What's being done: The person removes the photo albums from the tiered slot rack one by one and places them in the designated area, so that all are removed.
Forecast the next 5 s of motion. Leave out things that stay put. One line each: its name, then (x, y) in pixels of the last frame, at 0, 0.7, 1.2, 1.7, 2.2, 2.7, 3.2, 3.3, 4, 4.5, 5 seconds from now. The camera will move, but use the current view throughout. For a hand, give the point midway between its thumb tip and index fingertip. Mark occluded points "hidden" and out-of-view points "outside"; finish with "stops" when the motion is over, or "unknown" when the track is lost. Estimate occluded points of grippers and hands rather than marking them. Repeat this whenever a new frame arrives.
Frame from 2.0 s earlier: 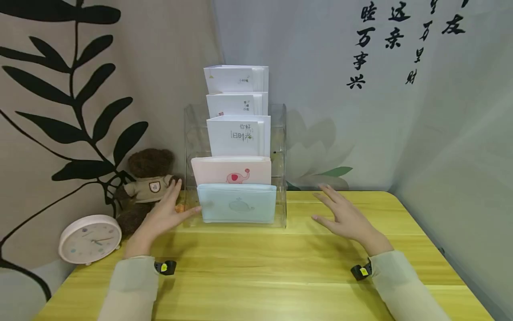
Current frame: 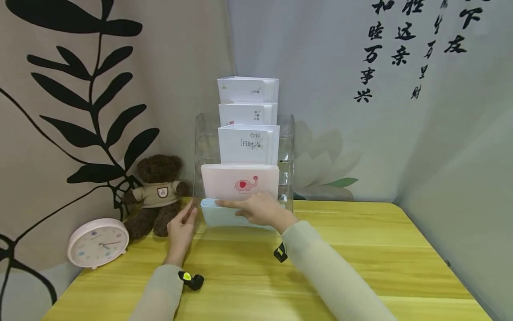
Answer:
light blue photo album with whale drawing: (236, 216) (235, 204) (243, 199) (294, 181) (337, 186) (332, 214) (328, 223) (327, 223) (321, 227) stops
right hand: (222, 209) (226, 199) (247, 195) (305, 173) (349, 174) (339, 197) (334, 206) (333, 207) (327, 214) stops

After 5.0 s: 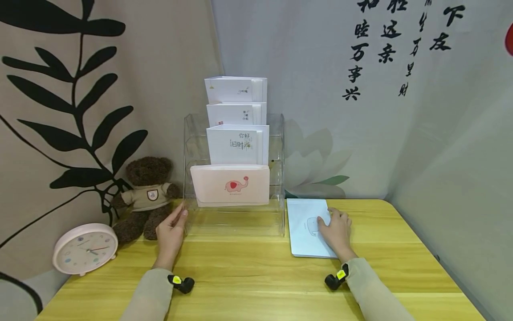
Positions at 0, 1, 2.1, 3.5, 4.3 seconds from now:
pink photo album with elephant drawing: (230, 185) (230, 185) (224, 186) (218, 195) (216, 193)
right hand: (319, 213) (300, 199) (225, 172) (210, 192) (215, 194)

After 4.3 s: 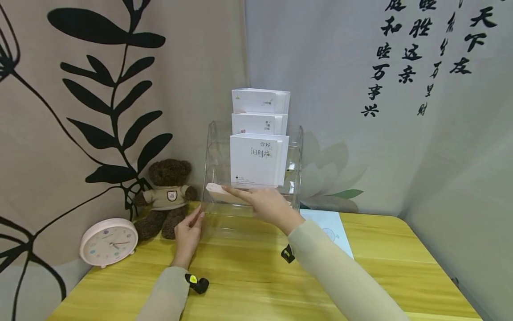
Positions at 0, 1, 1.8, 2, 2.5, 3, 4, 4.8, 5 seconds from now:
pink photo album with elephant drawing: (240, 196) (240, 194) (280, 203) (304, 199) (364, 205) (392, 237) (383, 244) (376, 244) (377, 245)
right hand: (235, 198) (237, 192) (292, 207) (313, 203) (372, 199) (398, 223) (387, 234) (382, 239) (381, 239)

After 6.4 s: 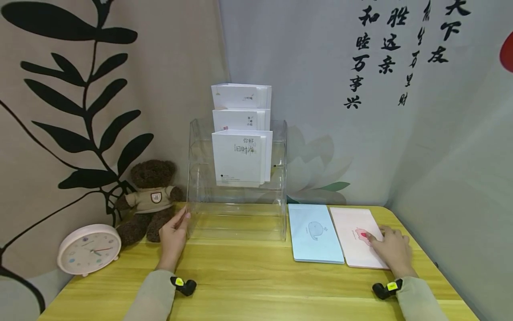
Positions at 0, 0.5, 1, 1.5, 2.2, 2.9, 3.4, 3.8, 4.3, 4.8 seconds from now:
pink photo album with elephant drawing: (359, 236) (357, 238) (338, 243) stops
right hand: (369, 232) (369, 230) (359, 222) (346, 206) (274, 152) (231, 140) (230, 142) (228, 148) (228, 156) (230, 163)

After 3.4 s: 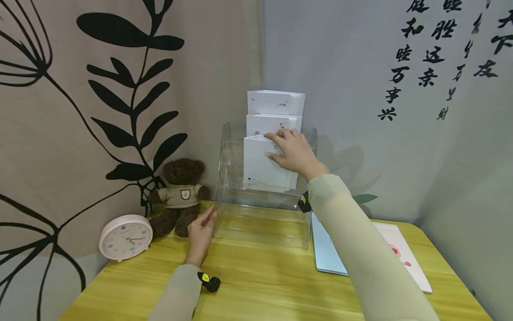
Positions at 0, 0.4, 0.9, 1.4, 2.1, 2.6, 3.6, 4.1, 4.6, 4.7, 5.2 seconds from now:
white photo album with Chinese title lettering: (270, 163) (270, 165) (270, 168) (269, 172) (268, 172) (261, 180) (257, 267) (260, 275) (260, 281) stops
right hand: (261, 146) (259, 152) (259, 160) (261, 167) (261, 174) (263, 176) (260, 238) (262, 244) (259, 251) stops

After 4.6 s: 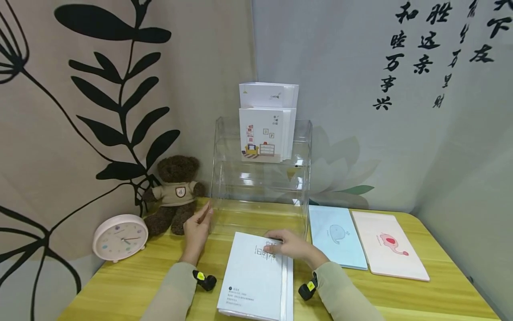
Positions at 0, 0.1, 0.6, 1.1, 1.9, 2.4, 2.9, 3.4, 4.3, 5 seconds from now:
right hand: (256, 247) (256, 247) (257, 248) (257, 249) (258, 251) (257, 250) (257, 244) (253, 240) (254, 216) (251, 165)

